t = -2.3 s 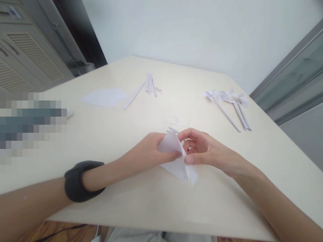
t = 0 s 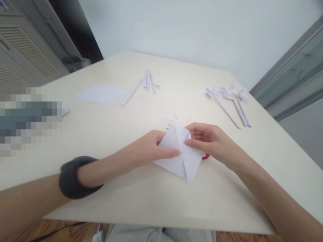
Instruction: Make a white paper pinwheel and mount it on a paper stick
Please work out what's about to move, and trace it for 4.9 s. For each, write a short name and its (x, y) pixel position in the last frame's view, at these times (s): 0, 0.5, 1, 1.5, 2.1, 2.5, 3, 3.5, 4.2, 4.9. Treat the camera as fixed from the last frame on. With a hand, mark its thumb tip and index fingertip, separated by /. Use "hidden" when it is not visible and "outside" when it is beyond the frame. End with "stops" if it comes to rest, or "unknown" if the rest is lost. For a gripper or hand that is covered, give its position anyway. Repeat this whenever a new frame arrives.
white paper pinwheel sheet: (181, 152) (180, 152) (178, 145) (177, 142) (176, 140) (176, 140) (176, 140) (175, 140) (179, 143) (178, 142)
left hand: (181, 153)/(181, 154) (179, 152)/(180, 154) (177, 145)/(178, 143) (176, 140)/(181, 139) (177, 137)/(174, 142) (176, 139)/(173, 143) (177, 139)/(172, 145) (177, 140)/(172, 145) (178, 143)/(178, 145) (179, 143)/(177, 146)
right hand: (186, 142)/(178, 137) (186, 142)/(178, 138) (200, 143)/(197, 125) (197, 158)/(197, 163) (184, 143)/(185, 144) (184, 142)/(185, 144) (184, 143)/(186, 146) (183, 142)/(185, 146) (184, 144)/(185, 141) (185, 145)/(188, 146)

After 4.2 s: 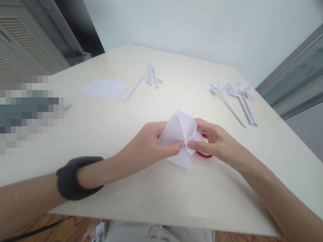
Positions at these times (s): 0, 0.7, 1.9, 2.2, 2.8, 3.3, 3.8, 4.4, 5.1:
white paper pinwheel sheet: (184, 141) (183, 140) (183, 141) (183, 140) (181, 134) (184, 140) stops
left hand: (184, 142)/(182, 143) (184, 141)/(182, 144) (185, 141)/(183, 144) (185, 141)/(183, 143) (182, 131)/(187, 129) (189, 140)/(186, 139) (189, 142)/(179, 142) (185, 141)/(182, 145) (183, 140)/(182, 144)
right hand: (190, 143)/(190, 139) (190, 143)/(194, 145) (189, 137)/(189, 143) (189, 138)/(189, 144) (206, 156)/(205, 150) (196, 142)/(199, 147) (195, 144)/(198, 149) (191, 144)/(195, 149) (191, 143)/(192, 147)

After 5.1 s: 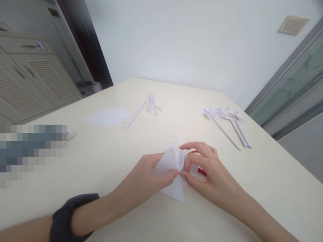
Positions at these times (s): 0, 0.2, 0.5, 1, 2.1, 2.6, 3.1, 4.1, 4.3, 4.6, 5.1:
white paper pinwheel sheet: (178, 171) (178, 172) (180, 174) (181, 176) (181, 173) (187, 158) (191, 152) (185, 159) (184, 160) (182, 162) (182, 165)
left hand: (178, 170)/(178, 174) (179, 169)/(176, 174) (182, 172)/(179, 176) (182, 174)/(181, 178) (182, 173)/(180, 174) (172, 153)/(183, 155) (173, 153)/(182, 150) (186, 177)/(177, 173) (186, 177)/(183, 173) (182, 178)/(187, 171) (184, 176)/(186, 176)
right hand: (187, 172)/(188, 177) (186, 173)/(189, 172) (186, 174)/(186, 166) (186, 177)/(190, 182) (186, 173)/(194, 181) (194, 158)/(193, 163) (198, 153)/(193, 154) (191, 160)/(190, 163) (190, 164)/(189, 170) (188, 166)/(189, 171) (188, 168)/(192, 177)

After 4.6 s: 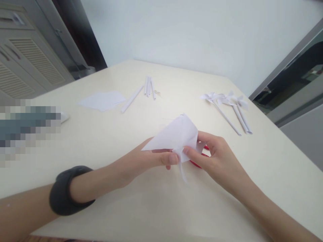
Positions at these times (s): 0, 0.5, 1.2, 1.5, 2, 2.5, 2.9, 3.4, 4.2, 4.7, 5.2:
white paper pinwheel sheet: (180, 145) (179, 147) (178, 149) (179, 148) (179, 149) (179, 148) (179, 149) (179, 148) (179, 150) (182, 154) (180, 151)
left hand: (179, 158)/(184, 152) (182, 157)/(183, 157) (180, 160)/(180, 163) (179, 158)/(175, 163) (175, 159)/(177, 158) (176, 157)/(176, 157) (176, 155)/(172, 159) (179, 154)/(171, 159) (173, 143)/(173, 138) (171, 159)/(183, 157) (171, 153)/(179, 151)
right hand: (186, 149)/(186, 153) (185, 150)/(190, 158) (186, 152)/(191, 159) (186, 152)/(186, 158) (185, 152)/(184, 158) (185, 153)/(186, 159) (185, 154)/(186, 161) (182, 153)/(182, 157) (185, 153)/(187, 160) (185, 154)/(195, 162) (186, 150)/(190, 158)

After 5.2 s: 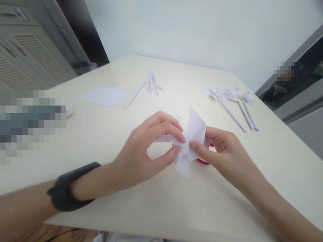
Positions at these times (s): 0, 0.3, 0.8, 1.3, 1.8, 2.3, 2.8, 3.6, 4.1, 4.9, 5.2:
left hand: (177, 146)/(186, 144) (185, 147)/(186, 141) (186, 145)/(182, 134) (184, 143)/(181, 140) (185, 144)/(182, 148) (188, 142)/(182, 149) (185, 145)/(181, 149) (184, 147)/(182, 140) (186, 147)/(184, 140) (188, 134)/(187, 138) (185, 139)/(185, 136)
right hand: (193, 144)/(198, 152) (193, 144)/(195, 151) (191, 146)/(197, 154) (191, 148)/(195, 156) (190, 148)/(187, 152) (189, 147)/(193, 155) (187, 149)/(188, 154) (191, 148)/(185, 150) (192, 147)/(188, 150) (192, 147)/(191, 151) (193, 146)/(192, 151)

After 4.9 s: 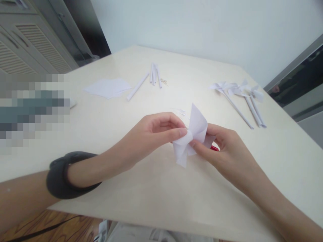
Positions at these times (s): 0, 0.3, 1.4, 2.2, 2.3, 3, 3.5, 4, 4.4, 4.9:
white paper pinwheel sheet: (191, 138) (190, 139) (191, 140) (186, 141) (189, 140) (187, 142) (188, 143) (188, 143) (184, 144) (185, 145)
left hand: (189, 129)/(189, 133) (186, 134)/(186, 131) (189, 149)/(180, 142) (184, 149)/(176, 140) (181, 154)/(179, 141) (188, 142)/(176, 135) (186, 141)/(174, 136) stops
right hand: (194, 142)/(192, 147) (195, 142)/(193, 147) (194, 141)/(191, 145) (193, 142)/(188, 142) (194, 142)/(189, 142) (193, 143)/(188, 146) (195, 144)/(190, 149) (192, 146)/(189, 149) (190, 146)/(188, 151) (191, 147)/(190, 152)

